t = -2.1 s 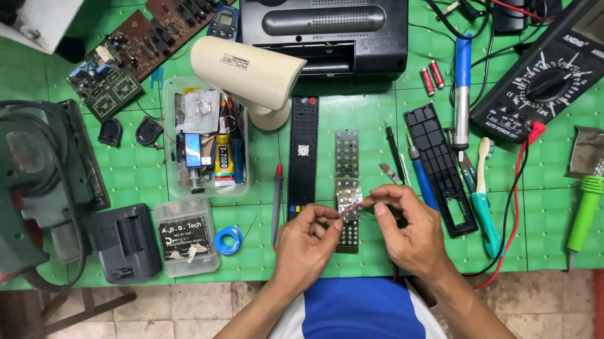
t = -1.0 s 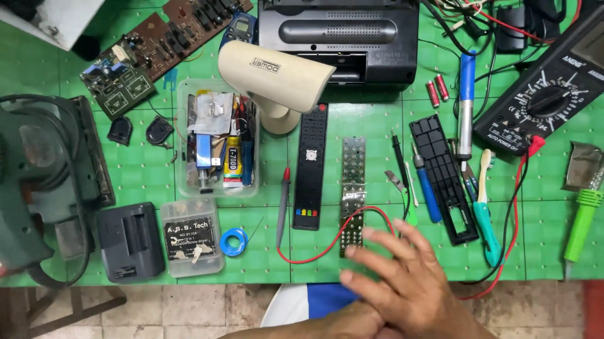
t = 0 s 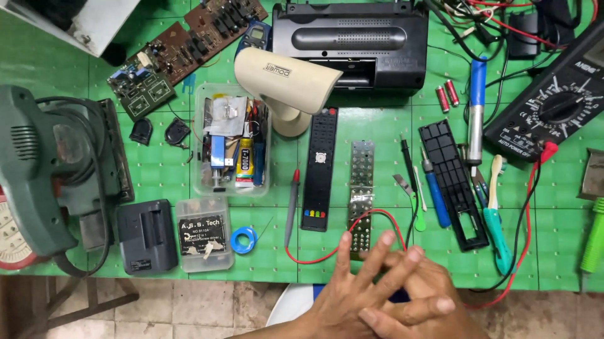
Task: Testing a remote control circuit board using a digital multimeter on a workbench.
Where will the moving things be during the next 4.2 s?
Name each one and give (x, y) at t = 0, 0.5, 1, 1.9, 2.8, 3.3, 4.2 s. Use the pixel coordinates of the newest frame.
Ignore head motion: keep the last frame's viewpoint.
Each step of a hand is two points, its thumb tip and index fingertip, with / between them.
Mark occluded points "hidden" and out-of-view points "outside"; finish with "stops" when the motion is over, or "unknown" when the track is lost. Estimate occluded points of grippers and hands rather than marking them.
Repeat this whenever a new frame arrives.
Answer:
grey and red multimeter probe: (293, 204) (293, 204) (293, 204) (293, 204) (297, 198) (293, 224) (312, 205)
black multimeter probe: (409, 166) (409, 166) (409, 166) (409, 166) hidden hidden (476, 185)
left hand: (423, 295)/(448, 308) (423, 308)/(451, 301) (344, 279)/(368, 263) (306, 225)/(294, 221) (294, 210)/(296, 200) (304, 241)/(315, 225) (317, 206)/(327, 182)
right hand: (374, 312)/(378, 252) (381, 271)/(391, 284) (343, 287)/(348, 263) (417, 188)/(420, 173) (411, 176)/(408, 146) (448, 199)/(436, 190) (478, 198)/(488, 185)

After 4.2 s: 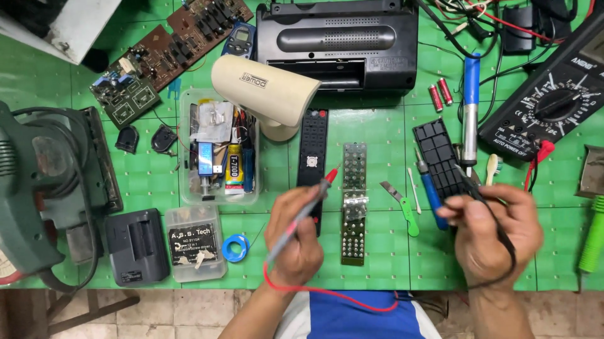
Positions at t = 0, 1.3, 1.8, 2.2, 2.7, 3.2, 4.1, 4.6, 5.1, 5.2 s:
grey and red multimeter probe: (301, 217) (294, 175) (298, 177) (296, 176) (299, 175) (299, 178) stops
black multimeter probe: (472, 189) (382, 168) (381, 170) (383, 164) (382, 166) stops
left hand: (306, 219)/(317, 192) (317, 162)/(311, 163) (321, 163)/(318, 163) (318, 162)/(317, 162) (322, 162)/(319, 162) (321, 165)/(319, 166) (324, 164)/(323, 167) stops
right hand: (474, 203)/(484, 189) (365, 162)/(365, 161) (365, 163)/(365, 161) (363, 159)/(365, 156) (367, 162)/(368, 162) (366, 164)/(368, 164) (360, 160)/(364, 163) stops

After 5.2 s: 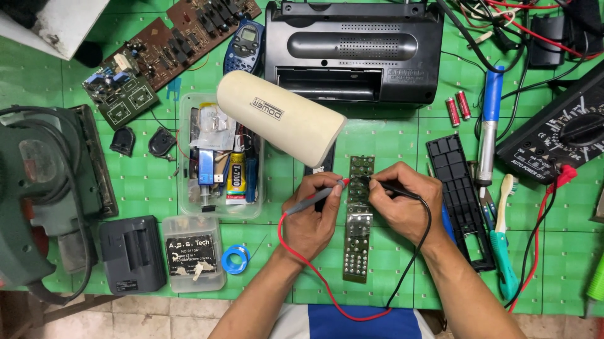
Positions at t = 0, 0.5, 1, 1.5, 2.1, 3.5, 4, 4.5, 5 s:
black multimeter probe: (392, 187) (392, 188) (396, 189) (395, 188) (399, 190) (393, 187) (393, 188) (406, 190) (404, 191)
right hand: (369, 180)/(374, 181) (370, 180)/(374, 181) (371, 182)/(374, 180) (377, 184)/(377, 186) (369, 182)/(374, 181) (370, 180)/(374, 181) (370, 180)/(373, 180) (386, 180)/(383, 181) (384, 181)/(384, 182)

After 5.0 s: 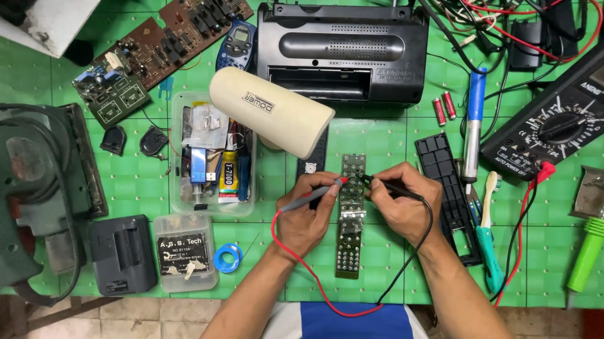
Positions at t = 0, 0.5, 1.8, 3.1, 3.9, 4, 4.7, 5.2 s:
left hand: (336, 185)/(333, 185) (335, 184)/(334, 184) (337, 184)/(334, 186) (338, 186)/(336, 186) (341, 188)/(338, 190) (348, 189)/(346, 189) (345, 183)/(345, 183) (347, 183)/(346, 184)

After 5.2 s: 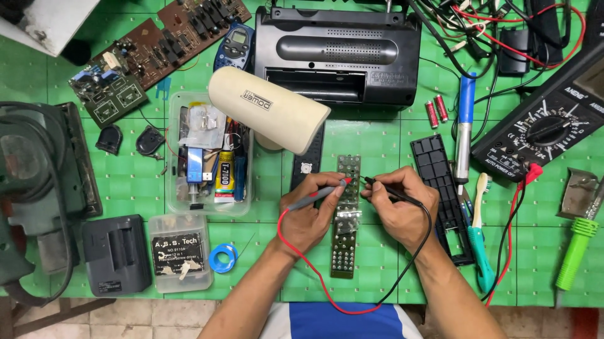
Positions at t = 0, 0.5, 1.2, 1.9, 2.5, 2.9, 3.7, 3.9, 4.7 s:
grey and red multimeter probe: (314, 196) (316, 196) (319, 196) (318, 196) (318, 197) (299, 208) stops
black multimeter probe: (392, 190) (391, 190) (392, 190) (390, 189) (391, 190) (394, 191) (381, 194) stops
left hand: (341, 183)/(340, 184) (342, 184)/(340, 185) (343, 184)/(341, 185) (345, 184)/(343, 185) (344, 184)/(343, 184) (326, 189)/(323, 190) (322, 197)/(320, 198) stops
right hand: (375, 183)/(375, 182) (375, 182)/(375, 181) (374, 182)/(375, 181) (372, 181)/(373, 180) (373, 181)/(373, 181) (375, 182)/(375, 181) (359, 187)/(360, 184) stops

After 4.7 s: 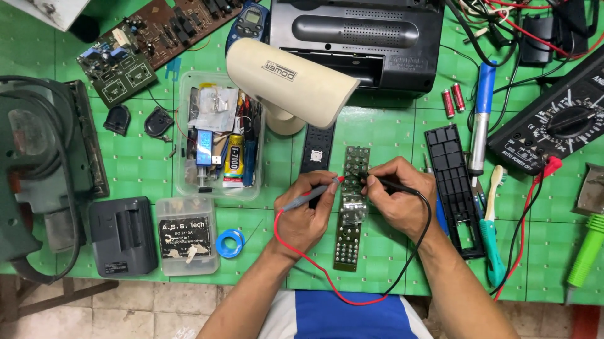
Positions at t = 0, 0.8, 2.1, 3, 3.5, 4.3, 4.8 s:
grey and red multimeter probe: (309, 196) (310, 196) (313, 198) (316, 198) (315, 198) (322, 193) (324, 195)
black multimeter probe: (391, 184) (387, 183) (400, 184) (392, 185) (407, 185) (406, 191) (402, 189)
left hand: (333, 180)/(331, 183) (333, 180)/(331, 183) (340, 184)/(337, 185) (342, 183)/(340, 184) (342, 184)/(339, 186) (350, 183)/(348, 183) (351, 182)/(348, 184)
right hand: (367, 177)/(368, 175) (363, 177)/(368, 177) (378, 177)/(380, 176) (373, 179)/(376, 178) (383, 179)/(385, 178) (387, 181)/(389, 182) (383, 182)/(384, 181)

